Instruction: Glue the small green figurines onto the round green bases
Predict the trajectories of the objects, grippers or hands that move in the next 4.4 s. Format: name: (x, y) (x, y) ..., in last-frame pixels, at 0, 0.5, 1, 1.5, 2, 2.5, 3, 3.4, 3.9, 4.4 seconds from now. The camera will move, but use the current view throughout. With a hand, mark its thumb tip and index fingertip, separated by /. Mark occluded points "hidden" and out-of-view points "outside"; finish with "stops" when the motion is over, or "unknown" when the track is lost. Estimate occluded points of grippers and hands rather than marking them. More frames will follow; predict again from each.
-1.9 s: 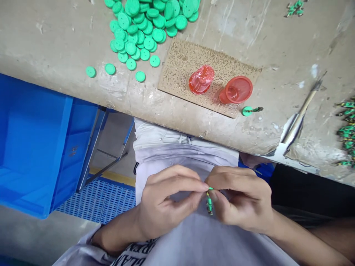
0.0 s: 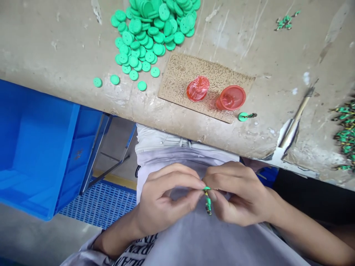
small green figurine: (209, 204) (212, 210) (212, 214) (213, 215) (209, 212) (214, 216) (201, 194) (198, 199) (203, 210) (206, 217)
round green base: (207, 188) (209, 192) (209, 196) (208, 197) (208, 194) (209, 199) (200, 184) (203, 185) (204, 193) (206, 199)
left hand: (203, 192)/(207, 190) (204, 198)/(211, 205) (207, 203)/(214, 209) (206, 206)/(210, 211) (204, 200)/(203, 200) (206, 207)/(209, 212) (204, 193)/(210, 181) (206, 195)/(204, 192) (208, 201)/(200, 200) (212, 206)/(201, 204)
right hand: (208, 191)/(210, 205) (212, 197)/(210, 208) (213, 199)/(211, 211) (212, 197)/(214, 214) (213, 199)/(209, 211) (211, 199)/(213, 214) (203, 189)/(219, 201) (208, 198)/(217, 207) (210, 200)/(215, 211) (211, 202)/(219, 220)

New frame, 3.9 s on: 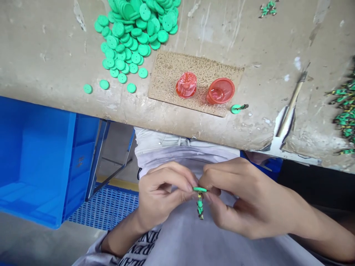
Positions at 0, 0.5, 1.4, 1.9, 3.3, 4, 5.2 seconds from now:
small green figurine: (200, 207) (203, 214) (209, 219) (212, 223) (215, 222) (214, 218) (214, 218)
round green base: (200, 189) (202, 196) (206, 200) (208, 204) (210, 204) stops
left hand: (204, 197)/(196, 197) (208, 202)/(197, 201) (210, 208)/(201, 207) (212, 211)/(203, 213) (218, 213)/(210, 208) (214, 214)/(213, 212) (207, 202)/(213, 208)
right hand: (208, 196)/(212, 207) (208, 198)/(217, 215) (212, 205)/(213, 216) (212, 207)/(214, 219) (216, 206)/(228, 221) (216, 204)/(230, 219) (214, 201)/(223, 218)

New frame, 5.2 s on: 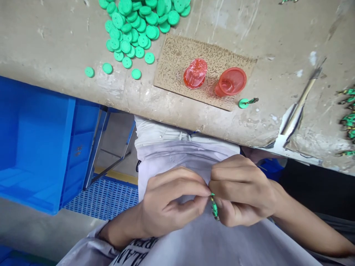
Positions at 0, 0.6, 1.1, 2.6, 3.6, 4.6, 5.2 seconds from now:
small green figurine: (215, 209) (214, 203) (216, 204) (218, 171) (217, 167) (211, 169) (208, 161)
round green base: (212, 194) (212, 188) (212, 190) (225, 187) (219, 184) (211, 186) (210, 176)
left hand: (208, 194)/(216, 199) (207, 190)/(209, 192) (208, 190)/(213, 193) (230, 197)/(212, 173) (214, 185)/(218, 184) (203, 181)/(208, 187) (199, 173)/(191, 201)
right hand: (215, 193)/(224, 210) (214, 189)/(216, 201) (216, 189)/(225, 204) (225, 184)/(228, 192) (223, 185)/(219, 193) (218, 182)/(209, 194) (224, 175)/(209, 179)

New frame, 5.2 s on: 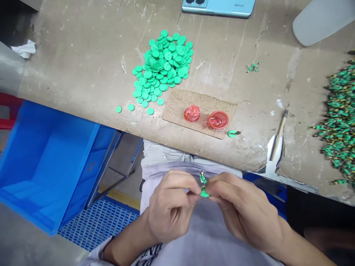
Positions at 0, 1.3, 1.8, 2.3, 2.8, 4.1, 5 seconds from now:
small green figurine: (203, 180) (213, 177) (212, 180) (211, 180) (212, 178) (207, 155) (201, 162)
round green base: (205, 194) (215, 192) (214, 196) (210, 195) (212, 193) (210, 166) (209, 173)
green figurine on round base: (233, 133) (233, 133) (233, 133) (233, 133) (233, 133) (233, 133) (236, 177)
left hand: (196, 190)/(188, 214) (213, 193)/(189, 202) (206, 193)/(186, 217) (195, 188)/(190, 218) (199, 187)/(193, 217) (189, 163)/(199, 176) (203, 177)/(211, 182)
right hand: (217, 194)/(204, 197) (222, 196)/(219, 199) (221, 199)/(214, 202) (220, 196)/(210, 202) (222, 195)/(213, 198) (256, 151)/(251, 152) (235, 168)/(227, 173)

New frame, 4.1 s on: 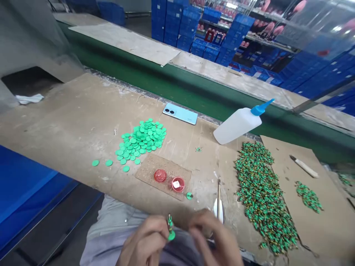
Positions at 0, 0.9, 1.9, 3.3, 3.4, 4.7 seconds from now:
small green figurine: (170, 222) (162, 231) (168, 249) (170, 246) (170, 246) (172, 252)
round green base: (171, 236) (167, 243) outside outside (168, 265) outside
green figurine on round base: (190, 196) (183, 245) (180, 260) (182, 258) (182, 258) (184, 265)
left hand: (153, 233)/(160, 250) (162, 249)/(166, 253) outside outside outside outside
right hand: (202, 219)/(199, 220) (183, 236)/(181, 243) (181, 251)/(179, 259) (182, 246)/(180, 254) (182, 246)/(180, 254) (179, 248)/(185, 258)

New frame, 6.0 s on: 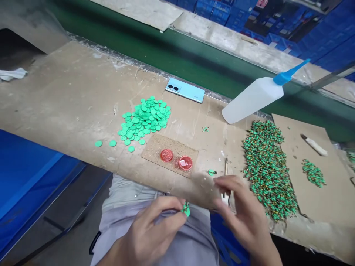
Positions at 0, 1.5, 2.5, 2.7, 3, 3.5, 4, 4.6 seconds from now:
small green figurine: (185, 207) (191, 243) (188, 240) (189, 239) (189, 238) (190, 239) (193, 235) (241, 168)
round green base: (186, 212) (181, 237) (176, 244) (177, 243) (176, 239) (175, 243) (176, 234) (208, 190)
left hand: (173, 217)/(187, 223) (177, 247)/(177, 247) (180, 252)/(179, 242) (181, 251)/(178, 240) (182, 253)/(178, 236) (181, 253)/(176, 238) (180, 247)/(177, 235) (207, 197)/(211, 199)
right hand: (213, 198)/(212, 184) (193, 245)/(187, 241) (194, 247)/(187, 240) (192, 245)/(186, 238) (190, 246)/(186, 237) (192, 251)/(188, 242) (194, 245)/(192, 239) (240, 173)/(241, 170)

